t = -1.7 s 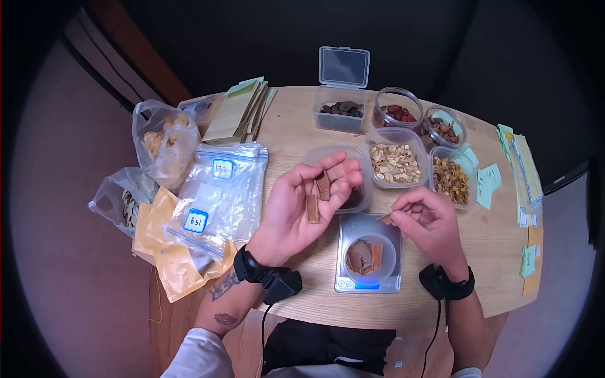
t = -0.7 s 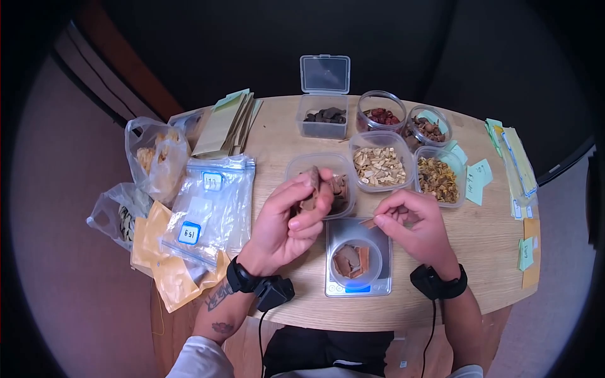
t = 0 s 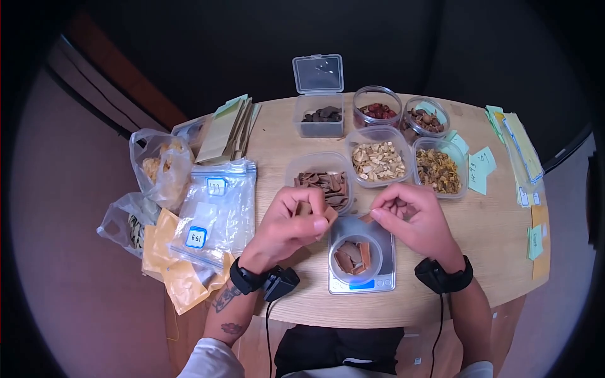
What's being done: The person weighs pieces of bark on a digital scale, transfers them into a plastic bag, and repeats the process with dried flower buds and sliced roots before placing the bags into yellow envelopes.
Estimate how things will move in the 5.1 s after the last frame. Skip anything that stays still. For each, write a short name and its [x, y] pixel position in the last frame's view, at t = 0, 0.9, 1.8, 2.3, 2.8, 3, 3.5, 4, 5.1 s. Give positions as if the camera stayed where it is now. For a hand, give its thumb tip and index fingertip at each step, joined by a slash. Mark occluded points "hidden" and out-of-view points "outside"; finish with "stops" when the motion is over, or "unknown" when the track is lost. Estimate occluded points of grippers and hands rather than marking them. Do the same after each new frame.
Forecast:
handful of bark pieces: [306, 209] [310, 206] [305, 213] hidden hidden hidden hidden hidden [319, 218]
thin reddish bark piece: [368, 217] [365, 214] [386, 195] [347, 194] [348, 203] [329, 189] [331, 188] [334, 190] [355, 224]
left hand: [323, 220]/[313, 221] [309, 174]/[320, 203] [314, 187]/[319, 198] [335, 204]/[333, 223] [337, 199]/[340, 209] [320, 182]/[323, 195] [319, 186]/[326, 194] [322, 184]/[326, 196] [347, 216]/[338, 222]
right hand: [374, 214]/[373, 210] [374, 212]/[374, 207] [394, 191]/[393, 187] [362, 194]/[365, 191] [361, 213]/[366, 210] [370, 262]/[371, 262] [361, 263]/[361, 267] [363, 265]/[366, 271] [446, 177]/[420, 178]

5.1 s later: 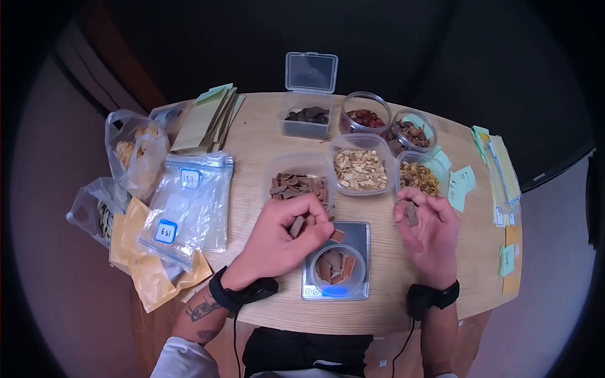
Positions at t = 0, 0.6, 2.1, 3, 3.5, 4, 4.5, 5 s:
handful of bark pieces: [301, 226] [308, 236] [303, 205] [280, 206] [273, 209] [278, 210] [280, 209] [297, 236]
thin reddish bark piece: [337, 235] [341, 251] hidden hidden hidden hidden hidden hidden
grey-brown bark piece: [411, 215] [406, 218] [396, 225] [412, 240] hidden hidden hidden hidden
left hand: [330, 227]/[320, 231] [338, 244]/[327, 244] [308, 210]/[321, 204] [273, 179]/[293, 166] [289, 206]/[282, 177] [272, 181]/[290, 170] [273, 175]/[300, 164] [287, 201]/[280, 203]
right hand: [431, 194]/[405, 193] [423, 197]/[395, 205] [402, 210]/[388, 219] [378, 239]/[380, 246] [335, 271]/[345, 272] [346, 276]/[344, 277] [350, 265]/[355, 263] [381, 228]/[381, 221]

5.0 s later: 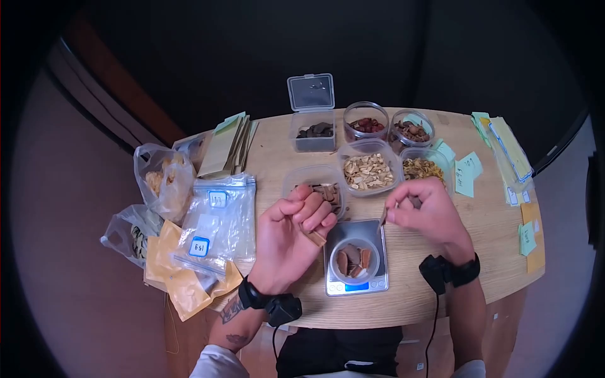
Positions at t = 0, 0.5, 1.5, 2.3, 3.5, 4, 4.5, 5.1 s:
handful of bark pieces: [310, 230] [307, 208] [302, 176] hidden [298, 195] [298, 197] [309, 214] [300, 208]
narrow bark strip: [384, 216] [383, 213] [434, 181] hidden hidden hidden hidden hidden
flat brown bark piece: hidden hidden hidden hidden hidden [348, 259] [336, 204] [311, 180]
left hand: [298, 201]/[293, 204] [349, 243]/[338, 238] [291, 167]/[302, 160] [316, 185]/[332, 187] [294, 170]/[304, 186] [294, 171]/[304, 186] [320, 189]/[332, 196] [303, 183]/[312, 196]
right hand: [384, 216]/[383, 211] [384, 213]/[383, 211] [436, 174]/[432, 178] [315, 215]/[312, 206] [372, 258]/[364, 257] [369, 254]/[367, 250] [356, 199]/[354, 197] [352, 335]/[326, 321]

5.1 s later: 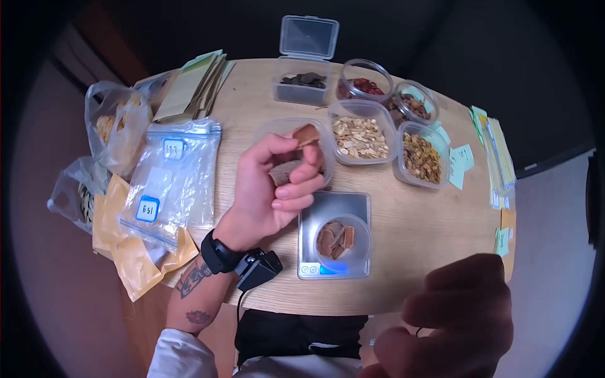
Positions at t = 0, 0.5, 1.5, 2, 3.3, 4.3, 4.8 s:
handful of bark pieces: [285, 171] [289, 169] [227, 136] [230, 132] [254, 127] [245, 131] [251, 138]
left hand: [292, 137]/[305, 157] [289, 126]/[308, 149] [219, 108]/[224, 119] [202, 106]/[232, 93] [270, 119]/[273, 120] [236, 106]/[241, 120] [246, 107]/[248, 123]
right hand: [370, 364]/[359, 371] [418, 344]/[409, 356] [306, 166]/[296, 146] [308, 161]/[286, 138] [308, 134]/[309, 128] [307, 138]/[306, 140] [361, 208]/[361, 205]

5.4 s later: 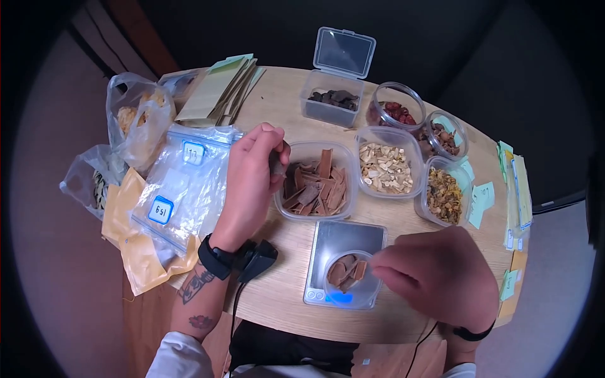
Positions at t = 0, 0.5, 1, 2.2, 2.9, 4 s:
left hand: [278, 129]/[276, 148] [278, 132]/[279, 146] [279, 130]/[278, 146] [282, 132]/[279, 145] [285, 133]/[283, 148] [293, 139]/[293, 151]
right hand: [385, 276]/[389, 269] [390, 277]/[394, 265] [394, 272]/[405, 263] [376, 298]/[363, 293] [342, 313]/[356, 295] [361, 312]/[373, 299]

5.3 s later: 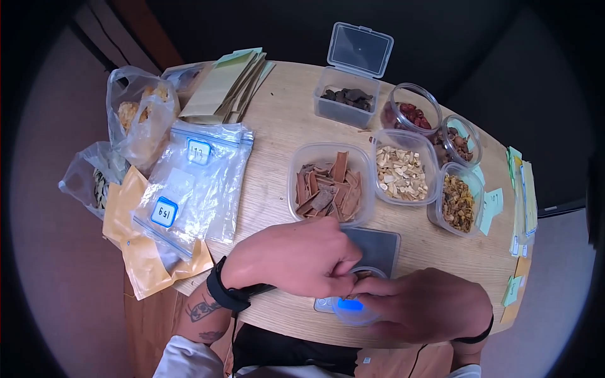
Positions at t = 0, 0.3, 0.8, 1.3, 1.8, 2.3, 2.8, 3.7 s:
handful of bark pieces: hidden hidden hidden hidden [320, 193] [299, 189] [304, 186] [292, 168]
small bark chip: hidden hidden hidden hidden [341, 150] [321, 145] [324, 147] [330, 144]
left hand: [347, 282]/[324, 273] [352, 280]/[323, 272] [346, 273]/[323, 269] [337, 249]/[326, 251] [334, 153]/[345, 167] [316, 148]/[314, 164] [316, 142]/[322, 161] [316, 151]/[323, 165]
right hand: [381, 328]/[371, 299] [382, 324]/[371, 313] [372, 309]/[369, 297] [379, 314]/[383, 305] [353, 142]/[351, 139] [353, 197]/[357, 192] [346, 192]/[346, 188] [348, 144]/[339, 155]

